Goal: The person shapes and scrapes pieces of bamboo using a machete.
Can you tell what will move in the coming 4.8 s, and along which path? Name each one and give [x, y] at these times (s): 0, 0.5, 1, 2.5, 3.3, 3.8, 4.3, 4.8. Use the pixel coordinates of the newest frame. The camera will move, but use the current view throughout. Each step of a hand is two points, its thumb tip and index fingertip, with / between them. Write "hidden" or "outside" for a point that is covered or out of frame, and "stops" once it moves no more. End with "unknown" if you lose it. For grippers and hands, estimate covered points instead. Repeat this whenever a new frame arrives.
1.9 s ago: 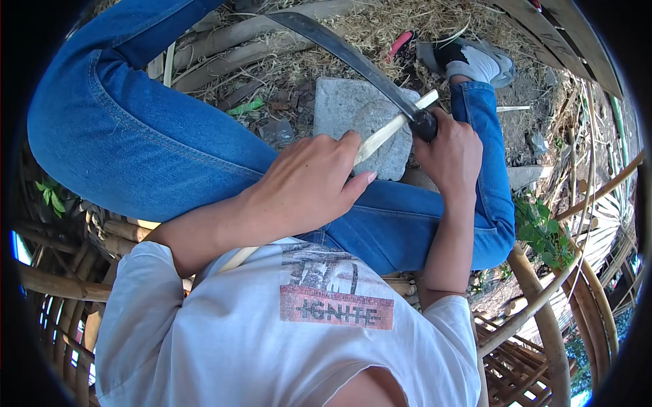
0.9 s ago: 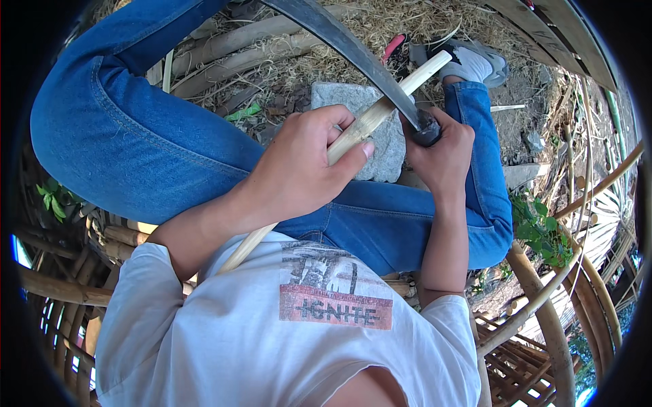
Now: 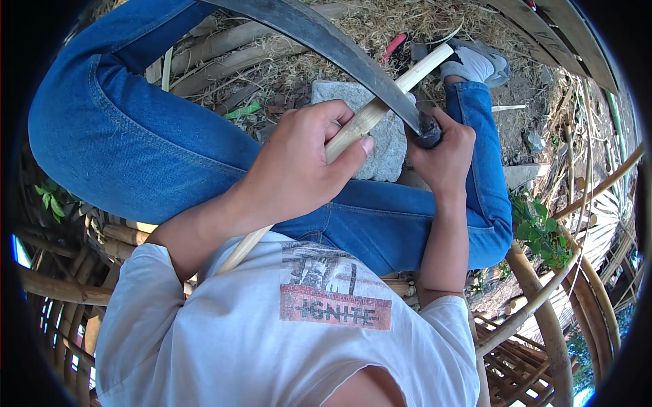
machete with black handle: [351, 61] [400, 52] [387, 55] [370, 59] [354, 68] [409, 52] [356, 65] [344, 64]
pale bamboo strip: [342, 139] [341, 144] [340, 145] [344, 150] [346, 157] [345, 148] [342, 143] [342, 143]
left hand: [366, 144]/[350, 141] [366, 147]/[350, 141] [361, 153]/[344, 143] [364, 157]/[346, 153] [359, 165]/[343, 152] [367, 155]/[349, 147] [368, 149]/[351, 143] [363, 146]/[348, 139]
right hand: [414, 131]/[420, 125] [425, 116]/[433, 114] [425, 121]/[434, 118] [414, 124]/[424, 123] [415, 135]/[426, 127] [421, 110]/[432, 114] [401, 130]/[412, 128] [413, 131]/[417, 124]

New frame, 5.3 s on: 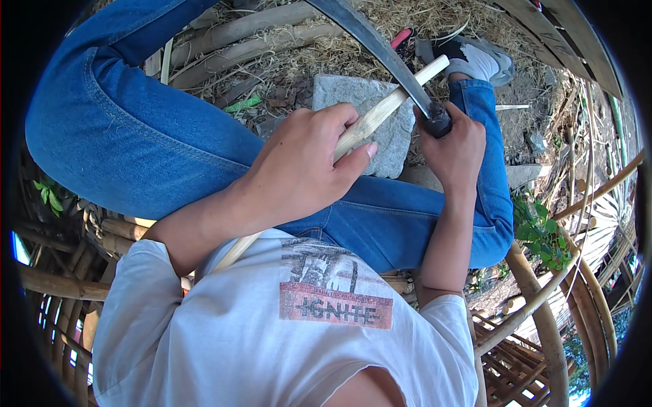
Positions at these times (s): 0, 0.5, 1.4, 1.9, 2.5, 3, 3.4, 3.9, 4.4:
machete with black handle: [382, 51] [373, 56] [396, 49] [376, 53] [360, 61] [363, 62] [412, 51] [370, 60] [337, 66]
right hand: [425, 121]/[431, 114] [424, 125]/[432, 114] [421, 113]/[433, 113] [417, 120]/[431, 120] [417, 127]/[431, 122] [403, 120]/[417, 120] [420, 109]/[434, 115] [411, 127]/[422, 118] [402, 129]/[418, 125]

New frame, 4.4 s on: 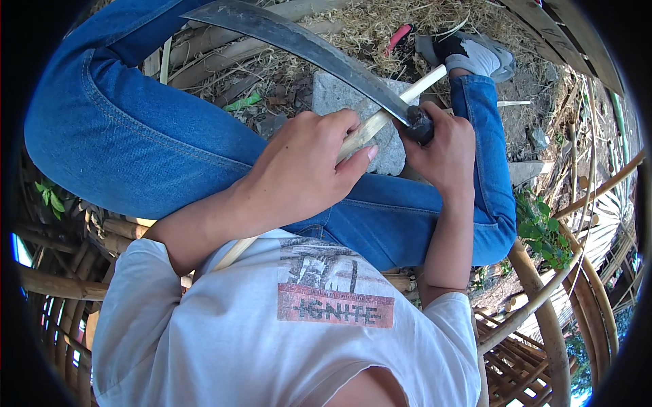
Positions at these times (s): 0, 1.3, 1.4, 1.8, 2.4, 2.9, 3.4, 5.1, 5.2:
machete with black handle: [336, 63] [382, 58] [399, 46] [354, 58] [410, 45] [448, 35] [311, 57] [487, 3] outside
pale bamboo strip: [346, 149] [345, 140] [344, 141] [346, 139] [346, 127] [350, 129] [351, 131] [347, 149] [346, 148]
left hand: [365, 150]/[348, 143] [364, 145]/[347, 136] [363, 144]/[347, 135] [366, 144]/[352, 136] [379, 147]/[369, 132] [374, 149]/[368, 135] [370, 144]/[364, 137] [358, 157]/[361, 134] [361, 155]/[360, 133]
right hand: [402, 125]/[419, 121] [407, 118]/[416, 112] [420, 110]/[431, 108] [407, 127]/[415, 121] [422, 107]/[433, 116] [439, 105]/[446, 118] [405, 116]/[416, 123] [462, 97]/[472, 111] [465, 98]/[475, 114]

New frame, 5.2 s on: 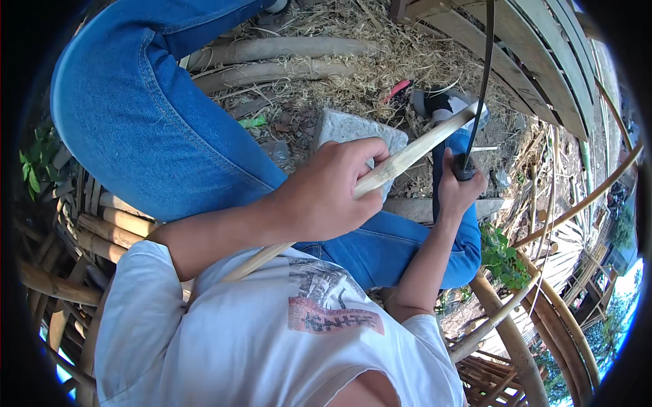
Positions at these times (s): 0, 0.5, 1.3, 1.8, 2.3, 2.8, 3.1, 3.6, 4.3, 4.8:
machete with black handle: [486, 71] [573, 141] [489, 63] [522, 20] [490, 34] outside outside [300, 69] [304, 67] [338, 70]
pale bamboo strip: [367, 183] [456, 199] [460, 218] [511, 188] [541, 186] [403, 106] [307, 100] [279, 140] [314, 151] [344, 151]
left hand: [378, 190]/[378, 173] [442, 218]/[437, 196] [462, 233]/[442, 234] [514, 197]/[494, 216] [563, 183]/[532, 208] [430, 84]/[418, 126] [328, 71]/[330, 107] [301, 120]/[295, 143] [333, 157]/[309, 172] [352, 161]/[341, 165]
right hand: [447, 149]/[452, 161] [474, 207]/[475, 230] [501, 223]/[511, 249] [567, 168]/[576, 170] [539, 220]/[550, 214] [537, 145]/[546, 142] [466, 135]/[484, 127] [360, 174]/[376, 166] [370, 176]/[379, 167] [363, 167]/[370, 154]

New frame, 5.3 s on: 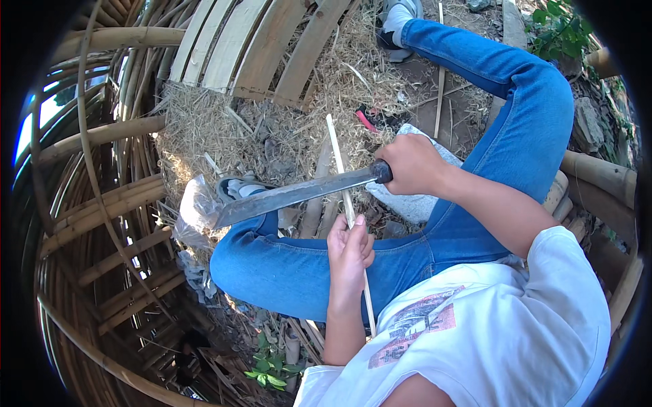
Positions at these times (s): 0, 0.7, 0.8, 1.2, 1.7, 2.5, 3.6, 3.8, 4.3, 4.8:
machete with black handle: [311, 190] [312, 192] [314, 193] [314, 183] [312, 183] [316, 161] [318, 125] [311, 145] [312, 171] [309, 192]
pale bamboo strip: [350, 219] [350, 219] [350, 220] [348, 222] [348, 226] [349, 228] [351, 230] [348, 228] [350, 234] [359, 236]
left hand: [360, 215]/[361, 224] [362, 213]/[360, 215] [363, 213]/[361, 216] [362, 216]/[359, 218] [361, 221]/[359, 226] [360, 226]/[360, 228] [365, 231]/[363, 231] [361, 229]/[360, 227] [367, 236]/[363, 240] [367, 241]/[369, 245]
right hand: [390, 175]/[390, 170] [393, 175]/[391, 171] [392, 171]/[390, 166] [393, 160]/[389, 152] [391, 165]/[387, 158] [398, 150]/[391, 144] [401, 139]/[396, 132] [395, 151]/[389, 143] [398, 165]/[392, 156] [386, 185]/[385, 174]

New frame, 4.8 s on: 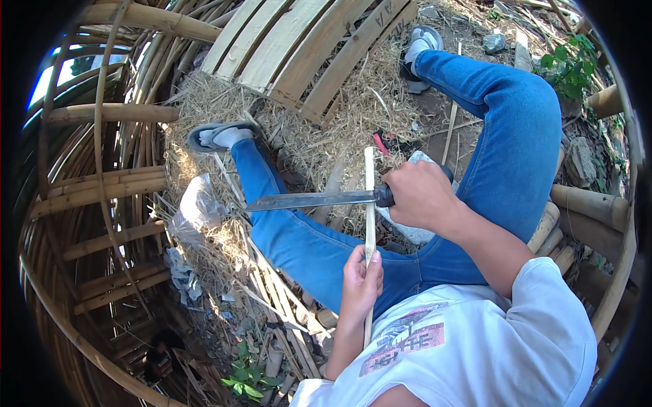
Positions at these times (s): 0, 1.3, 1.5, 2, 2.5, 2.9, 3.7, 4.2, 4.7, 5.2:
machete with black handle: [328, 199] [295, 175] [291, 173] [285, 181] [307, 174] [309, 179] [314, 197] [324, 195] [330, 196] [357, 178]
pale bamboo strip: [370, 246] [354, 251] [353, 248] [349, 255] [352, 252] [353, 255] [355, 244] [368, 244] [370, 236] [385, 228]
left hand: [378, 252]/[378, 256] [375, 310]/[339, 293] [371, 315]/[344, 298] [368, 321]/[356, 311] [354, 321]/[345, 318] [330, 292]/[337, 276] [346, 225]/[358, 228] [357, 214]/[366, 218] [362, 211]/[371, 217] [380, 204]/[391, 214]
right hand: [400, 202]/[399, 192] [342, 227]/[357, 222] [342, 225]/[356, 221] [337, 229]/[351, 224] [336, 224]/[350, 219] [339, 226]/[355, 220] [378, 202]/[377, 192] [388, 200]/[382, 189] [394, 193]/[386, 182] [417, 181]/[416, 173]

